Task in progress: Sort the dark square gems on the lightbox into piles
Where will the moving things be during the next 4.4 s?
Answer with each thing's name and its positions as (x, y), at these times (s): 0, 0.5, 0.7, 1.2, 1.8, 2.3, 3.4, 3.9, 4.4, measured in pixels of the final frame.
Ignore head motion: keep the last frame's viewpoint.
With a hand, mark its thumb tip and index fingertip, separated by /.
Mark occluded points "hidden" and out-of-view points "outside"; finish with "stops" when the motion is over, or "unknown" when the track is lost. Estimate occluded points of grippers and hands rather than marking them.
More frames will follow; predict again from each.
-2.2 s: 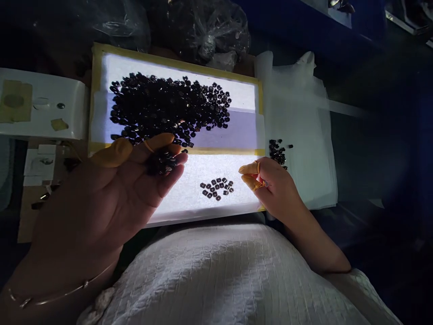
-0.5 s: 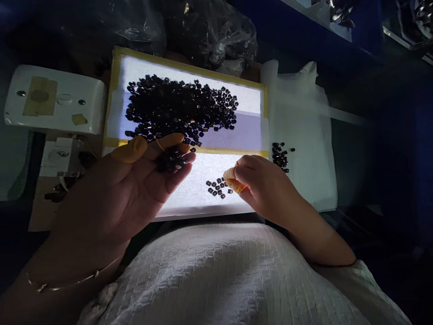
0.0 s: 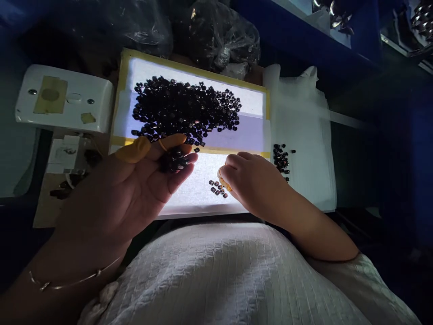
handful of dark square gems: (173, 162) (205, 176) (191, 171) (180, 159) (184, 158) (185, 161) (180, 162) (197, 172) (176, 163)
left hand: (152, 136)/(167, 145) (193, 154)/(213, 156) (175, 146)/(195, 148) (160, 133)/(182, 137) (164, 133)/(168, 153) (164, 135)/(183, 140) (159, 138)/(180, 139) (184, 148)/(205, 149) (155, 137)/(172, 143)
right hand: (238, 179)/(230, 186) (227, 166)/(219, 171) (254, 158)/(247, 161) (249, 175)/(245, 179) (244, 180)/(243, 183) (246, 184)/(244, 195) (228, 161)/(220, 164) (215, 162)/(210, 162) (241, 176)/(237, 186)

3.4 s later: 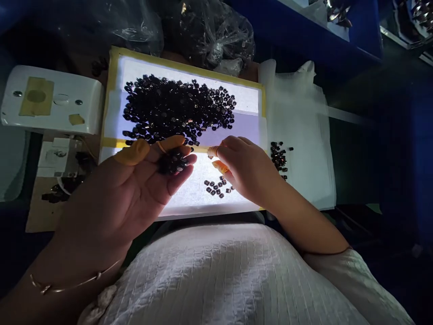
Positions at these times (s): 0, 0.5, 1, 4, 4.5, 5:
handful of dark square gems: (173, 162) (191, 172) (168, 163) hidden hidden hidden
left hand: (150, 138)/(171, 139) (176, 148)/(198, 149) (145, 138)/(162, 143) unknown
right hand: (224, 160)/(216, 163) (208, 162)/(203, 162) (237, 175)/(233, 185) unknown

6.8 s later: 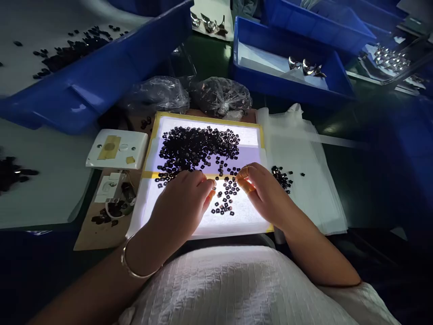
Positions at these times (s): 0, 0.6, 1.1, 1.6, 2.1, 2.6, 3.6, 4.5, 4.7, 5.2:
left hand: (205, 190)/(210, 189) (205, 198)/(202, 195) (188, 183)/(190, 178) (220, 206)/(225, 205) (231, 207)/(235, 211) (231, 207)/(233, 211) (228, 208)/(231, 209) (231, 207)/(237, 199) (231, 207)/(237, 200) (230, 202)/(233, 208)
right hand: (245, 184)/(239, 188) (251, 201)/(241, 201) (247, 199)/(235, 202) (256, 199)/(251, 203) (259, 202)/(252, 204) (246, 182)/(240, 187) (253, 172)/(244, 177) (269, 199)/(262, 200) (266, 201)/(260, 204) (266, 199)/(264, 205)

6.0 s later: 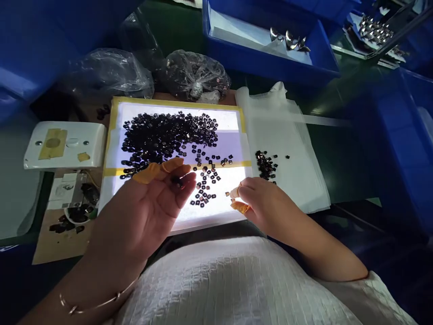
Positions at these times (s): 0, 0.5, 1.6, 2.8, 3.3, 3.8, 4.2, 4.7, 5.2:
small bunch of dark square gems: (177, 181) (165, 180) (141, 183) hidden hidden hidden hidden hidden hidden
left hand: (165, 160)/(178, 163) (149, 159)/(155, 162) (120, 159)/(134, 158) unknown
right hand: (239, 200)/(237, 205) (241, 198)/(235, 205) (218, 185)/(217, 193) (230, 179)/(223, 170) (237, 180)/(230, 172) (221, 190)/(209, 193) (212, 201)/(212, 200) (222, 189)/(215, 194) (207, 183)/(207, 188)

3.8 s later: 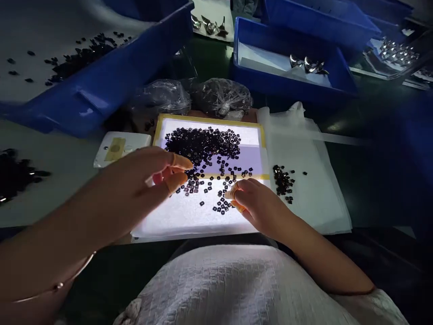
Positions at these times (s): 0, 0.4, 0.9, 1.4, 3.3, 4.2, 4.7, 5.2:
right hand: (241, 199)/(230, 201) (233, 209)/(232, 207) (242, 198)/(235, 202) (230, 192)/(229, 196) (255, 193)/(255, 198) (232, 204)/(228, 205) (243, 190)/(236, 194) (246, 201)/(243, 208)

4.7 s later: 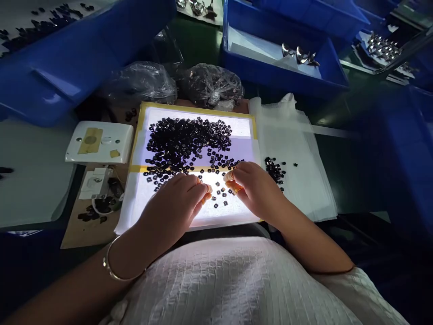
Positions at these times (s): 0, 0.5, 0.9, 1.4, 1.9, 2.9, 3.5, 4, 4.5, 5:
left hand: (205, 194)/(204, 196) (197, 200)/(199, 194) (193, 197)/(197, 200) (180, 199)/(185, 202) (190, 200)/(192, 204) (205, 194)/(215, 189) (210, 175)/(211, 180) (216, 180)/(217, 186) (222, 170)/(222, 176) (220, 178)/(219, 184)
right hand: (234, 182)/(227, 187) (237, 194)/(234, 201) (220, 204)/(222, 209) (227, 201)/(223, 199) (235, 177)/(229, 179) (246, 184)/(238, 189) (238, 170)/(230, 175) (246, 178)/(239, 180) (246, 174)/(243, 174) (240, 165)/(234, 170)

